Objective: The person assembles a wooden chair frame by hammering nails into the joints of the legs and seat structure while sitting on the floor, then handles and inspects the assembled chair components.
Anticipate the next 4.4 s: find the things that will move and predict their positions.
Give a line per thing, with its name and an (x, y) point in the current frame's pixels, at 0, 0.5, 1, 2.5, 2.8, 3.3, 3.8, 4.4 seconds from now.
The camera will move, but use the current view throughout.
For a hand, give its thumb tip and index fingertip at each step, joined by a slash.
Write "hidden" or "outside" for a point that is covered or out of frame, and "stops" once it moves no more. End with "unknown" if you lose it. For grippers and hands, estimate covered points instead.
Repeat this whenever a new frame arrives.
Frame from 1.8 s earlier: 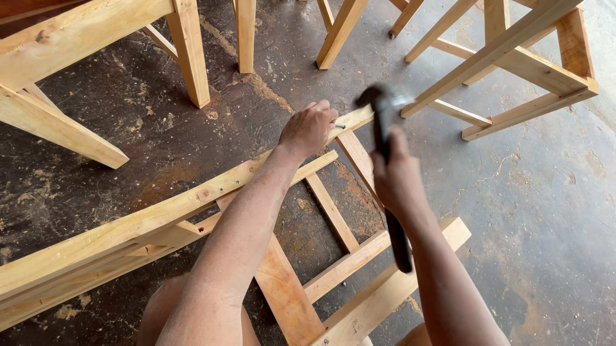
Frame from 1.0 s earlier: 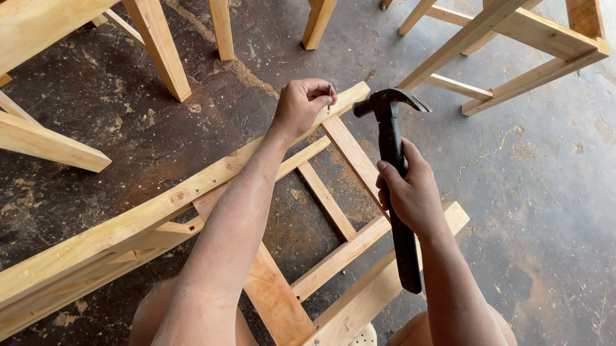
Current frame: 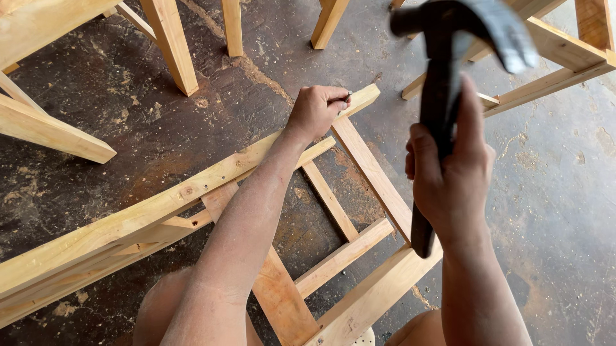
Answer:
black claw hammer: (441, 96) (432, 156) (316, 281) outside outside outside hidden outside
left hand: (348, 101)/(351, 96) (334, 101)/(341, 102) (186, 223)/(203, 227) unknown
right hand: (419, 138)/(450, 90) (408, 171)/(413, 164) (293, 283)/(302, 283) outside outside outside unknown

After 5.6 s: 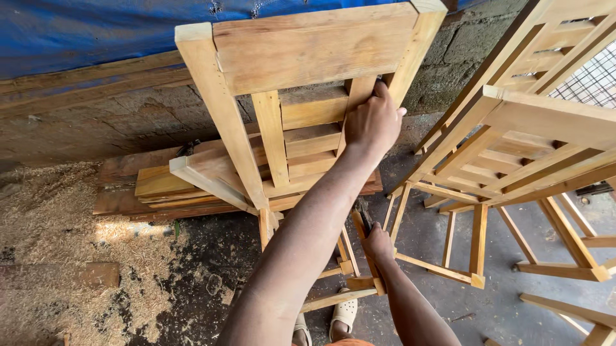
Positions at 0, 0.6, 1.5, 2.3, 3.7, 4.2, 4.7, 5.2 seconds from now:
black claw hammer: (369, 231) (373, 228) (389, 238) (345, 252) (286, 283) (305, 285) (279, 263) (265, 227)
wooden chair frame: (313, 187) (316, 178) (332, 168) (273, 197) (260, 227) (259, 227) (225, 229) (225, 184)
left hand: (398, 106)/(377, 94) (282, 210)/(257, 203) (272, 209)/(271, 205) (193, 258)/(193, 265) (229, 229)/(228, 225) (241, 241)/(237, 242) (184, 236)/(186, 229) (192, 198)/(195, 198)
right hand: (366, 235)/(373, 229) (374, 232)/(380, 227) (383, 251)/(393, 248) (337, 264)/(349, 259) (273, 280)/(282, 275) (295, 278)/(302, 275) (274, 263)/(280, 263) (256, 229)/(267, 235)

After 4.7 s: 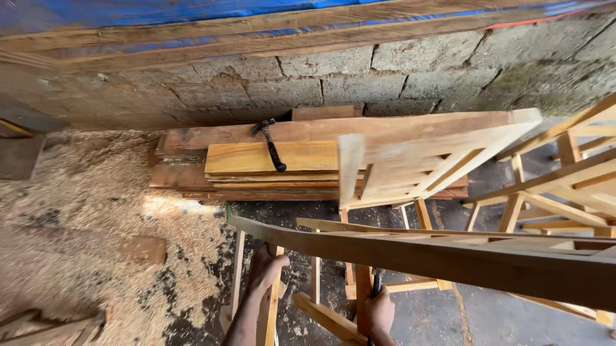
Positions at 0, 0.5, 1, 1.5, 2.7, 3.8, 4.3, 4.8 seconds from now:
black claw hammer: (375, 293) (355, 247) (355, 229) (351, 253) outside outside outside outside
wooden chair frame: (337, 259) (320, 199) (311, 176) (301, 178) outside stops
left hand: (288, 259)/(285, 248) (277, 206)/(277, 205) (276, 196)/(276, 201) (269, 202)/(262, 205) outside outside outside outside
right hand: (370, 292)/(375, 292) (346, 248)/(356, 256) (354, 238)/(359, 237) (345, 261)/(354, 264) outside outside outside outside

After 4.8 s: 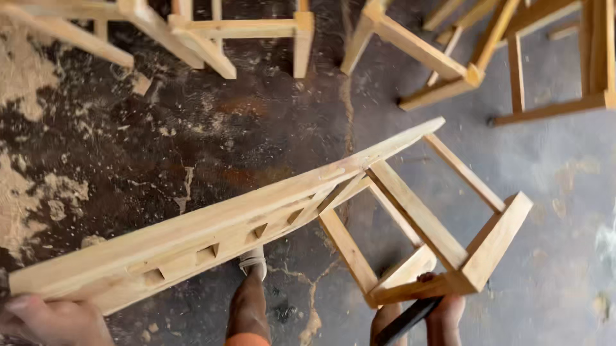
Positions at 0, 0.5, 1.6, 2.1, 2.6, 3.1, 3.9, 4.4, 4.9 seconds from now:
black claw hammer: (419, 309) (312, 278) (307, 265) (372, 215) (352, 230) (314, 325) outside outside outside
wooden chair frame: (342, 202) (264, 181) (251, 179) (253, 165) (240, 152) (200, 220) (199, 250) (200, 254) (203, 256)
left hand: (83, 274)/(48, 258) (7, 282)/outside (135, 208)/(128, 204) (264, 160)/(261, 168) (243, 151)/(243, 162) (215, 265)/(224, 256) (197, 291)/(196, 271) (207, 305)/(208, 277) (209, 308)/(207, 276)
right hand: (460, 271)/(446, 269) (353, 247)/(335, 243) (327, 247)/(325, 243) (381, 188)/(383, 193) (363, 210)/(365, 213) (308, 323)/(307, 313) (235, 345)/(240, 327) outside outside

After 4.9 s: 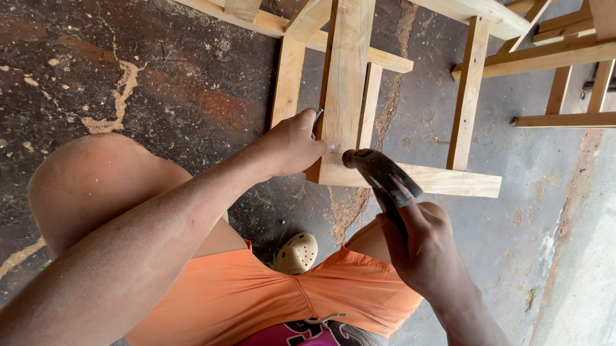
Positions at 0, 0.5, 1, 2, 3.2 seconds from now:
black claw hammer: (395, 211) (398, 211) (463, 221) (402, 212) (433, 228)
wooden chair frame: (342, 62) (345, 62) (348, 60) (354, 66) (360, 40)
metal nail: (318, 115) (319, 113) (322, 107) (329, 113) (361, 143)
left hand: (330, 146)/(307, 110) (329, 146)/(309, 113) (333, 154)/(315, 112) (334, 157)/(316, 110) (359, 151)/(364, 146)
right hand: (388, 218)/(390, 186) (385, 213)/(391, 182) (429, 229)/(435, 205) (397, 216)/(405, 184) (420, 237)/(435, 199)

